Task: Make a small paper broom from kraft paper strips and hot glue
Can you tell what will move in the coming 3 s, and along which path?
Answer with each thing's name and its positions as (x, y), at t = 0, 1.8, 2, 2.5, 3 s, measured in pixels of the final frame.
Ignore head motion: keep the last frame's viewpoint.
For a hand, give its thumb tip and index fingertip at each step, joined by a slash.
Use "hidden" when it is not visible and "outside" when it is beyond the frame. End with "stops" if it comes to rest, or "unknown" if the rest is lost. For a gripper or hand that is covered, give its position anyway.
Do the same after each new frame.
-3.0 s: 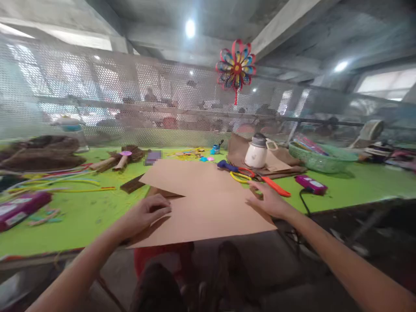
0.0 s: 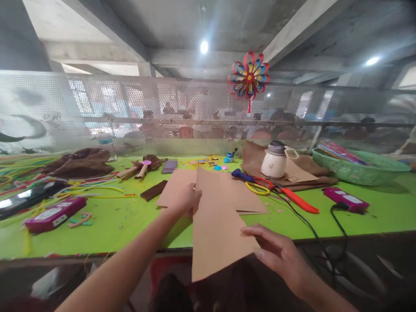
kraft paper sheet: (218, 224) (212, 195) (213, 197) (212, 197) (213, 202)
left hand: (202, 193)/(201, 190) (195, 187)/(198, 202) (201, 197)/(192, 211) (199, 203)/(194, 213) (201, 207)/(193, 219)
right hand: (255, 248)/(241, 234) (229, 204)/(230, 205) (229, 204)/(229, 199) (223, 218)/(217, 207) (227, 220)/(219, 211)

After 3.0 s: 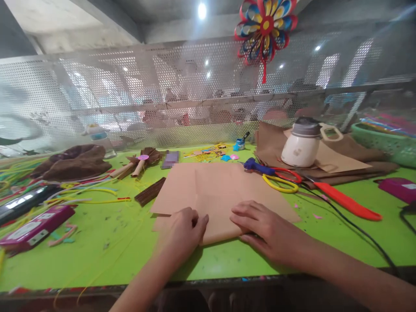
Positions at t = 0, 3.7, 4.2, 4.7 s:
kraft paper sheet: (221, 208) (221, 184) (223, 185) (225, 183)
left hand: (206, 215)/(197, 231) (213, 178)/(214, 183) unknown
right hand: (242, 236)/(230, 222) (233, 177)/(234, 175) (234, 179)/(231, 177) (235, 179)/(235, 180)

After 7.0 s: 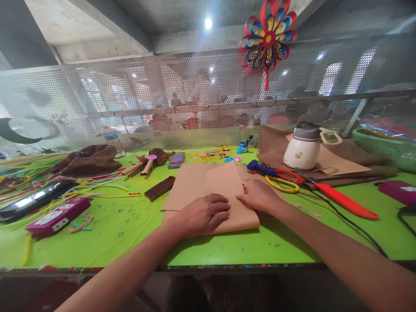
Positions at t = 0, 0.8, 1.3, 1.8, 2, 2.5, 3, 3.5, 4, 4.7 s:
left hand: (229, 215)/(234, 212) (230, 218)/(234, 213) (228, 218)/(233, 210) (228, 214)/(235, 212) (227, 216)/(235, 214) (227, 218)/(233, 214) (228, 219)/(232, 215) (228, 222)/(233, 216) (229, 233)/(233, 211) (228, 237)/(233, 209)
right hand: (238, 195)/(242, 192) (245, 184)/(241, 186) (246, 184)/(241, 186) (241, 187)/(236, 187) (236, 213)/(231, 215) (234, 254)/(225, 223) (229, 268)/(222, 229) (230, 272)/(224, 235) (247, 274)/(235, 233) (249, 263)/(238, 238)

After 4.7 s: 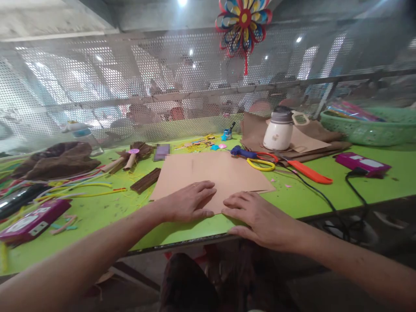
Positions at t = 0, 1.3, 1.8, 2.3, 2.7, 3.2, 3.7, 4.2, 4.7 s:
kraft paper sheet: (218, 184) (215, 185) (214, 185) (212, 185) (211, 185) (211, 187) (207, 178) (216, 176) (215, 185)
left hand: (213, 216)/(217, 192) (207, 218)/(218, 192) (206, 218)/(214, 188) (203, 209)/(208, 188) (200, 207)/(201, 187) (198, 194)/(195, 180) (193, 178)/(186, 165) (200, 171)/(199, 175) (199, 180)/(195, 182)
right hand: (231, 232)/(222, 215) (238, 228)/(227, 215) (249, 226)/(233, 208) (251, 177)/(249, 183) (231, 176)/(233, 182) (227, 188)/(228, 176) (227, 173)/(227, 165) (230, 174)/(223, 168) (227, 180)/(221, 171)

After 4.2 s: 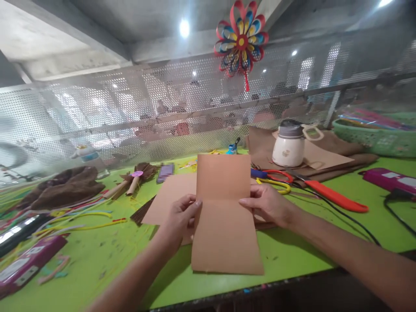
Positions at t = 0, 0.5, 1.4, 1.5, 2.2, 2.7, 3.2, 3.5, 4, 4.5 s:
kraft paper sheet: (225, 208) (224, 217) (229, 228) (229, 231) (232, 240) (233, 238) (234, 236) (231, 213) (229, 214) (229, 219)
left hand: (207, 202)/(205, 206) (206, 213)/(201, 213) (209, 217)/(213, 203) (209, 216)/(212, 204) (201, 212)/(214, 203) (220, 225)/(216, 216) (216, 221)/(216, 215) (199, 198)/(216, 208) (210, 209)/(214, 216) (208, 209)/(212, 218)
right hand: (241, 205)/(232, 196) (238, 211)/(230, 199) (240, 218)/(232, 208) (240, 218)/(231, 210) (242, 221)/(234, 218) (238, 215)/(232, 203) (238, 213)/(233, 205) (239, 203)/(233, 198) (238, 201)/(234, 204) unknown

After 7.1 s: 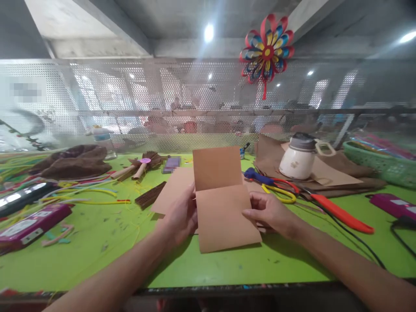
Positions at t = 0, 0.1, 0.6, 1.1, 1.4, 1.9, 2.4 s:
kraft paper sheet: (223, 198) (223, 199) (221, 198) (220, 198) (223, 210) stops
orange-handled scissors: (337, 211) (337, 211) (337, 211) (337, 211) (337, 211) (350, 213) hidden
left hand: (202, 186)/(214, 191) (204, 189)/(213, 194) (209, 194)/(213, 196) (199, 192)/(195, 195) (232, 204)/(226, 200) (230, 207)/(223, 206) (229, 203)/(220, 206)
right hand: (243, 213)/(240, 208) (241, 213)/(238, 207) (245, 210)/(243, 178) (243, 210)/(241, 181) (240, 212)/(236, 184) (312, 195)/(312, 196) unknown

